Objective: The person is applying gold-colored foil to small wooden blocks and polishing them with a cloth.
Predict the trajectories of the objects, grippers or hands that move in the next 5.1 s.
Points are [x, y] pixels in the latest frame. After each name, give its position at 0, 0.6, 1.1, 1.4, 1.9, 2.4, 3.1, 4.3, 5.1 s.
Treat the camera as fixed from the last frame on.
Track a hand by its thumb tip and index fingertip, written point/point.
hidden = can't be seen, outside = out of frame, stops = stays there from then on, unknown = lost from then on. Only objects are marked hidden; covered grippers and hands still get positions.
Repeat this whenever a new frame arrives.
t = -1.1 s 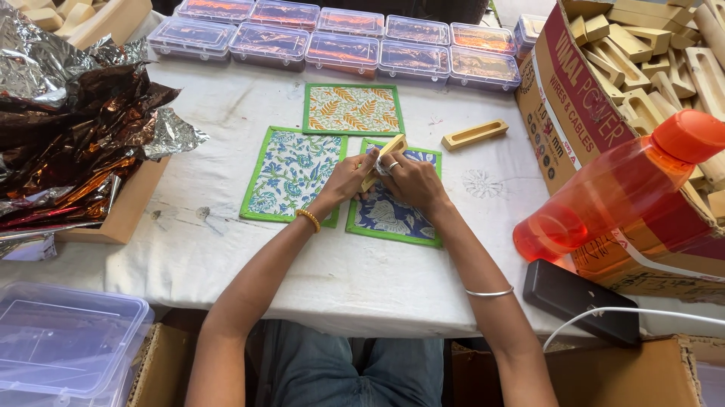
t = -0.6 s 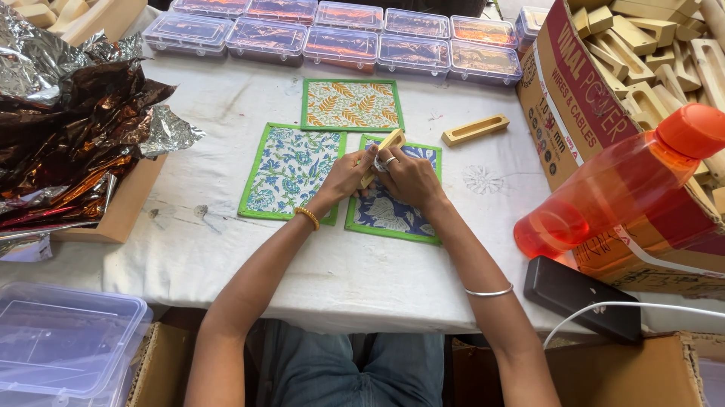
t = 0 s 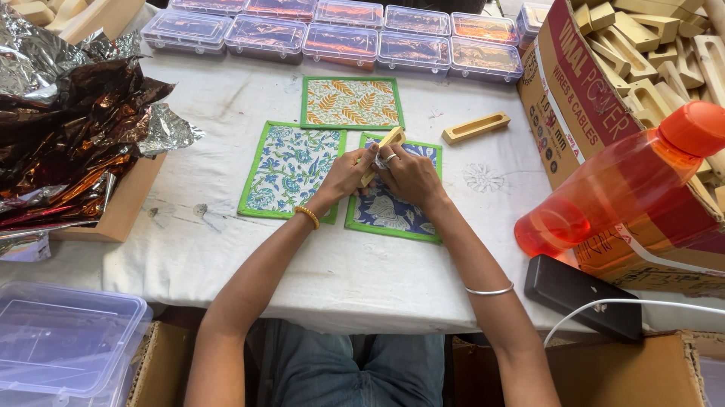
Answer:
small white polishing cloth: [377, 158] [378, 158] [378, 158] [378, 159] [379, 160] [387, 156] [375, 164] [394, 152] [373, 163]
right hand: [375, 165]/[383, 152] [376, 165]/[381, 149] [377, 166]/[381, 150] [376, 168]/[381, 151] [380, 163]/[386, 159] [384, 163]/[391, 156] [375, 173]/[380, 165] [390, 156]/[397, 155] [374, 169]/[379, 164]

